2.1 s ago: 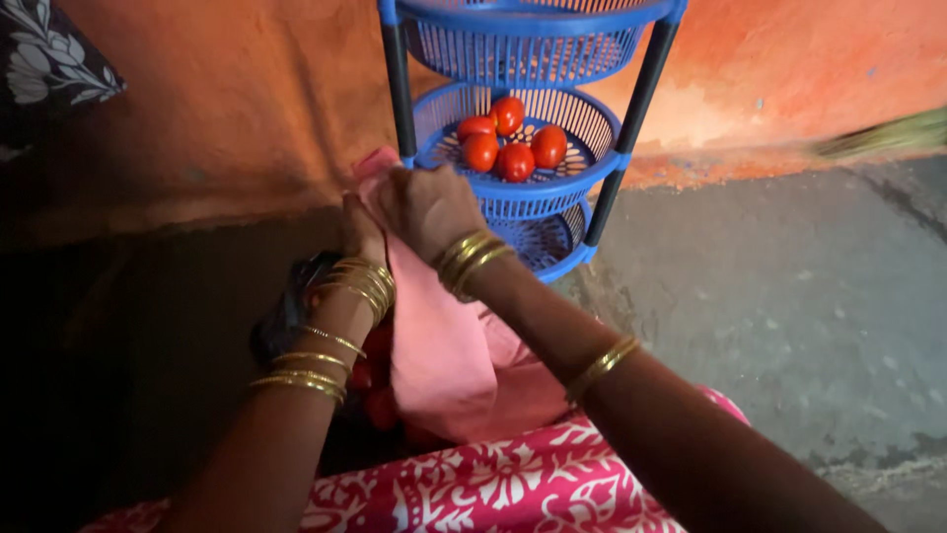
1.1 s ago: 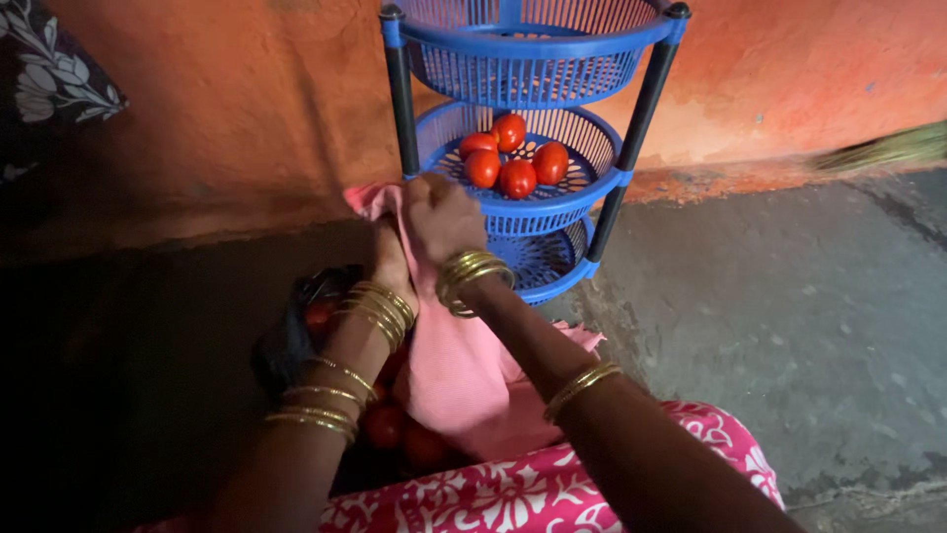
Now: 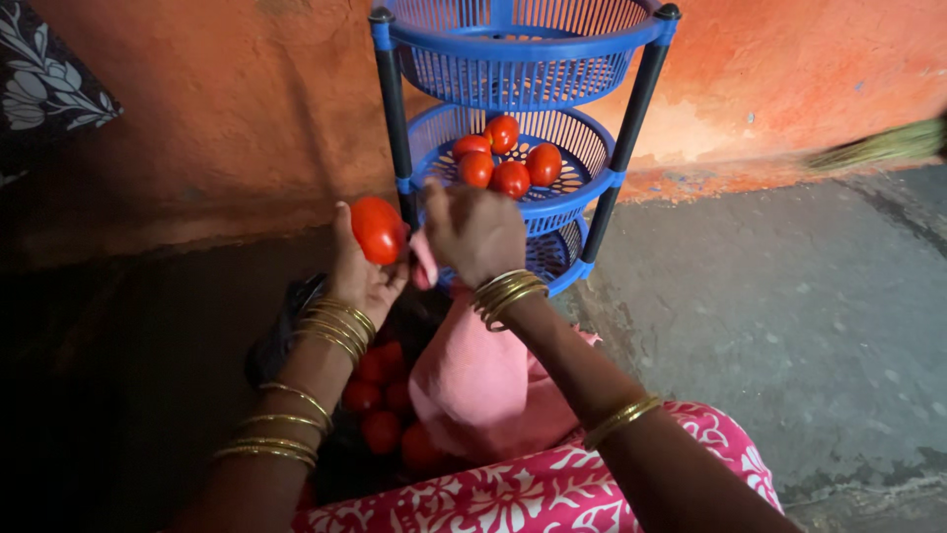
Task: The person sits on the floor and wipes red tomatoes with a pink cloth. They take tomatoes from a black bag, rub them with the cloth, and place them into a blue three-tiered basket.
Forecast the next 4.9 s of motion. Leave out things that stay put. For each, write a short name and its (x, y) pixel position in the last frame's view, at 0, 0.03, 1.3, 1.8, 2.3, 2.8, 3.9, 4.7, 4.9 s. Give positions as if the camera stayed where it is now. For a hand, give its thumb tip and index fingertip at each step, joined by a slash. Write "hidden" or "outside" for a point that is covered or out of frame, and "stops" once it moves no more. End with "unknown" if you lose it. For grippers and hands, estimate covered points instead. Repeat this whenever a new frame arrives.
red tomato: (377, 230) (378, 230) hidden (377, 230) hidden hidden hidden hidden (424, 231)
left hand: (349, 205)/(401, 214) (352, 203)/(410, 213) (379, 215)/(409, 203) (352, 199)/(401, 192) (384, 197)/(422, 196) (384, 208)/(416, 209) (368, 205)/(417, 206) (363, 214)/(424, 208) (389, 213)/(432, 215)
right hand: (430, 190)/(444, 209) (420, 193)/(435, 215) (402, 207)/(411, 182) (399, 214)/(408, 176) (406, 247)/(394, 204) (405, 224)/(391, 187) (411, 222)/(399, 197) (405, 233)/(393, 208) (451, 200)/(432, 204)

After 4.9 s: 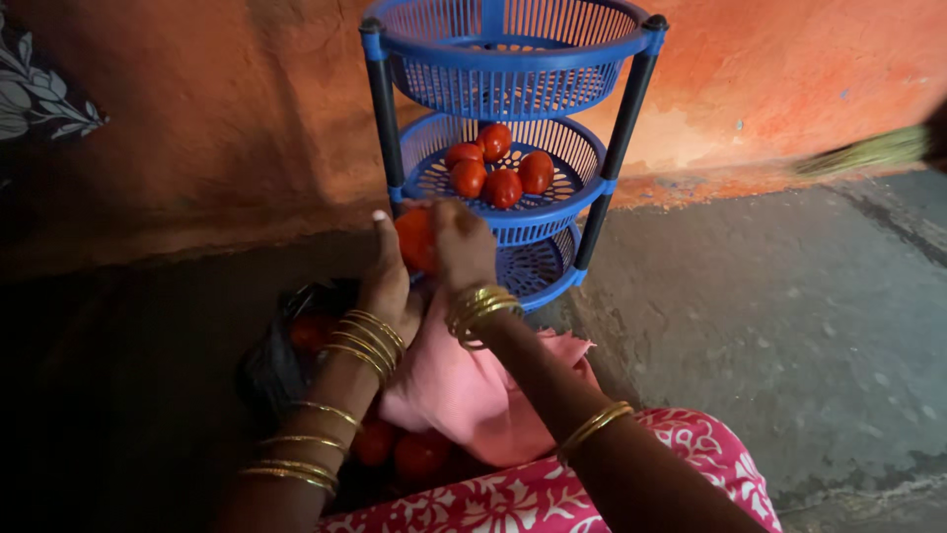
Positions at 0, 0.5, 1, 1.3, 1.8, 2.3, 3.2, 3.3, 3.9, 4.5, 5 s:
pink cloth: (466, 382) (456, 379) (462, 378) (459, 361) (462, 375) (464, 379) (464, 391) (463, 393) (462, 388) (475, 387) (475, 384)
red tomato: (416, 238) (420, 225) (405, 236) (429, 203) (422, 215) (396, 221) (382, 279) (393, 271) (396, 239) (390, 213) (366, 226)
left hand: (381, 220)/(424, 223) (403, 228)/(396, 208) (422, 249)/(416, 219) (433, 217)/(418, 196) (430, 237)/(405, 187) (412, 236)/(404, 205) (361, 236)/(389, 239) (368, 237)/(394, 236) (382, 207)/(406, 214) (383, 211)/(427, 208) (339, 206)/(398, 212)
right hand: (443, 208)/(423, 212) (454, 211)/(444, 208) (422, 206)/(405, 196) (469, 193)/(442, 199) (458, 173)/(430, 174) (418, 195)/(399, 176) (399, 240)/(386, 217) (390, 234)/(384, 217) (386, 212)/(395, 193) (413, 223)/(415, 182) (450, 281)/(437, 282)

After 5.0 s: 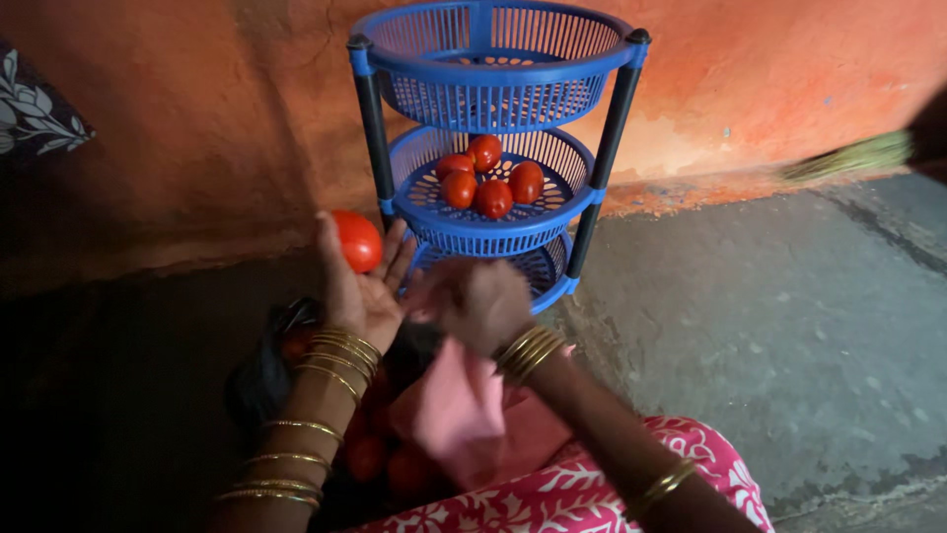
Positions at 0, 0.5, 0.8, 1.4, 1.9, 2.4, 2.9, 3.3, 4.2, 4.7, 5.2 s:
pink cloth: (466, 397) (502, 385) stops
red tomato: (354, 241) (481, 232) (528, 171) (529, 137) (521, 135) (458, 164) stops
black plastic bag: (281, 388) (281, 388) (281, 388) (281, 388) (281, 388) (281, 388) (281, 388) (281, 388) (281, 388) (414, 375) (381, 383)
left hand: (326, 221)/(386, 226) (454, 226)/(474, 243) (416, 183)/(415, 170) (470, 189)/(445, 146) (473, 202)/(453, 155) (468, 193)/(461, 172) (475, 197)/(454, 178) (475, 203)/(460, 199) (429, 247)/(445, 225) (402, 317)/(405, 316) (336, 344)/(339, 342)
right hand: (438, 295)/(425, 296) (449, 279)/(464, 203) (485, 208)/(526, 161) (486, 170)/(516, 127) (500, 162)/(527, 129) (510, 172)/(511, 166) (510, 191)/(506, 191) (512, 196)/(507, 197) (550, 215)/(540, 195) (442, 330)/(437, 331) (431, 372)/(414, 336)

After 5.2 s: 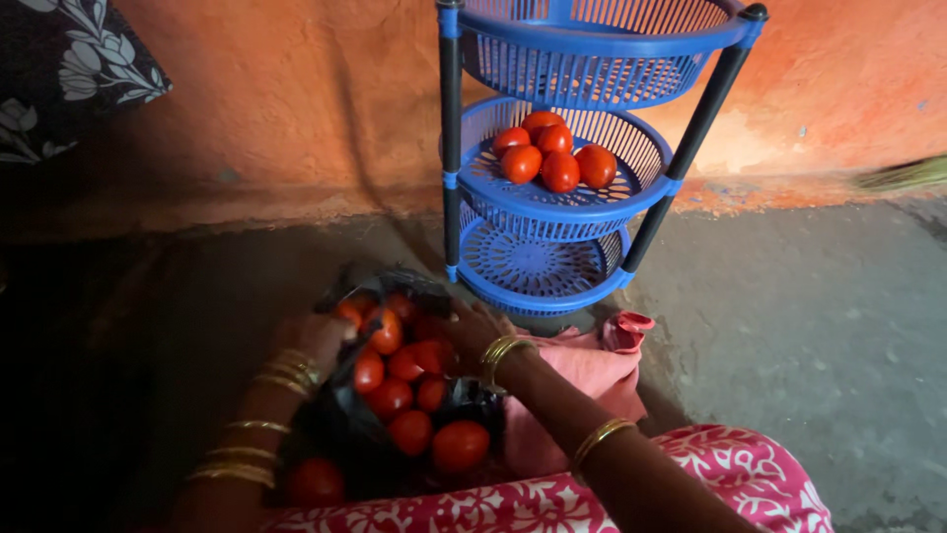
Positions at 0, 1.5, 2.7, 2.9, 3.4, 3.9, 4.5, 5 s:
pink cloth: (577, 388) (577, 388) (430, 380) (438, 400) (441, 399) (443, 444) (441, 464) (442, 412)
black plastic bag: (388, 378) (306, 452) stops
left hand: (342, 336)/(344, 334) (303, 238)/(349, 251) (335, 204)/(372, 198) (350, 200)/(380, 200) (337, 200)/(386, 197) (346, 212)/(390, 209) (336, 212)/(382, 195) (395, 224)/(414, 219)
right hand: (444, 369)/(426, 331) (394, 265)/(406, 271) (354, 246)/(345, 216) (341, 242)/(323, 214) (346, 201)/(351, 191) (354, 226)/(351, 195) (333, 249)/(329, 195) (379, 193)/(385, 177)

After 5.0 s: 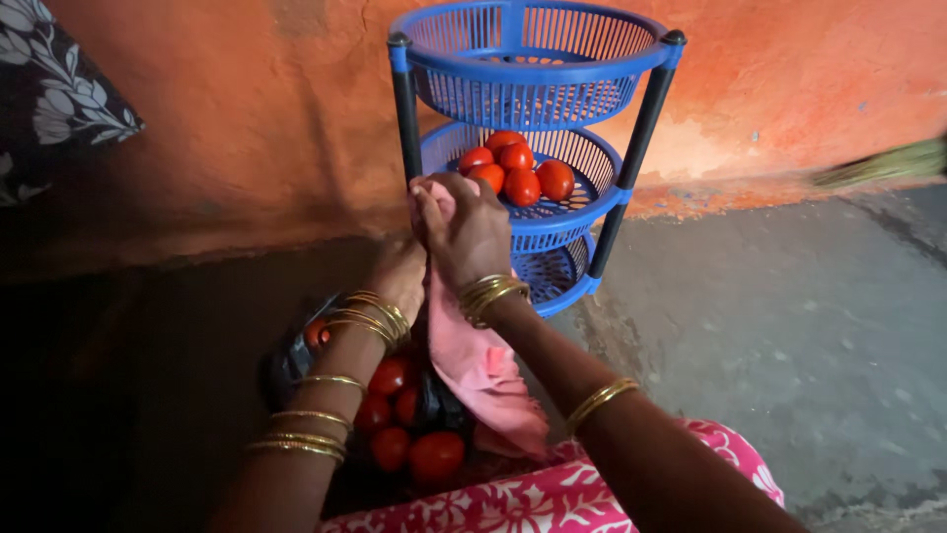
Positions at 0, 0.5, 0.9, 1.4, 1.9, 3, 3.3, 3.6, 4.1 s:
pink cloth: (473, 352) (466, 367) (462, 369) (468, 372) (481, 360) (453, 364) (477, 358) (465, 373) (468, 377)
red tomato: hidden hidden (384, 231) hidden hidden (386, 216) (422, 239) hidden hidden
left hand: (430, 225)/(445, 222) (393, 208)/(423, 209) (369, 203)/(408, 200) (371, 209)/(427, 207) (406, 210)/(448, 207) (383, 196)/(411, 205) (407, 182)/(439, 187) (387, 187)/(426, 190) (371, 193)/(415, 190)
right hand: (422, 195)/(426, 183) (397, 276)/(377, 228) (399, 232)/(393, 191) (406, 239)/(393, 206) (446, 196)/(441, 203) (414, 241)/(423, 201) (424, 179)/(424, 176) (404, 232)/(396, 194) (408, 247)/(394, 199)

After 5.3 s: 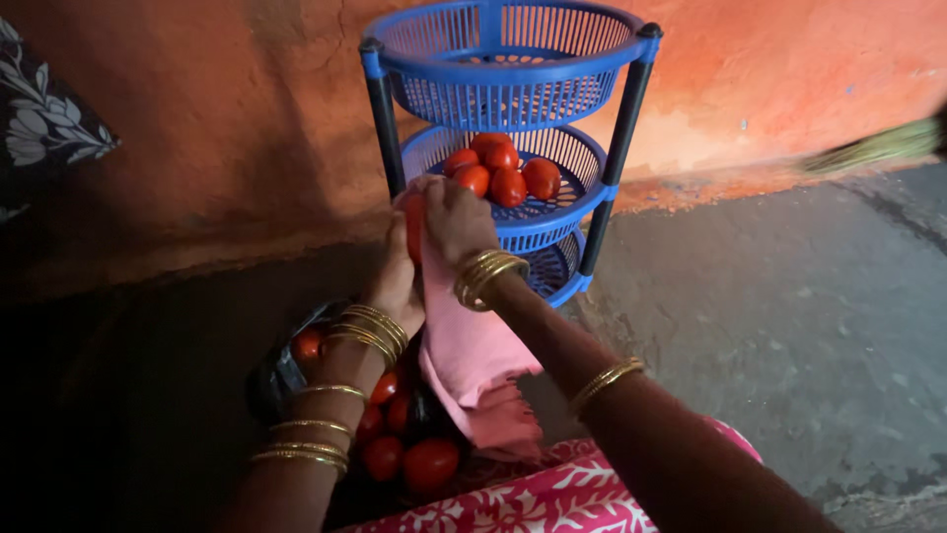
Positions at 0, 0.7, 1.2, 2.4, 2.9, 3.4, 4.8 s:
pink cloth: (468, 341) (461, 370) (461, 346) (450, 352) (462, 363) (457, 371) (451, 378)
red tomato: (413, 230) (401, 232) (392, 234) (388, 247) (406, 264) hidden hidden
left hand: (394, 213)/(435, 215) (383, 200)/(424, 202) (368, 204)/(393, 210) (369, 214)/(385, 223) (385, 221)/(408, 219) (378, 208)/(413, 216) (378, 215)/(419, 202)
right hand: (419, 191)/(414, 169) (408, 219)/(413, 171) (402, 215)/(409, 190) (384, 216)/(407, 217) (400, 207)/(413, 213) (399, 209)/(398, 202) (400, 210)/(404, 176)

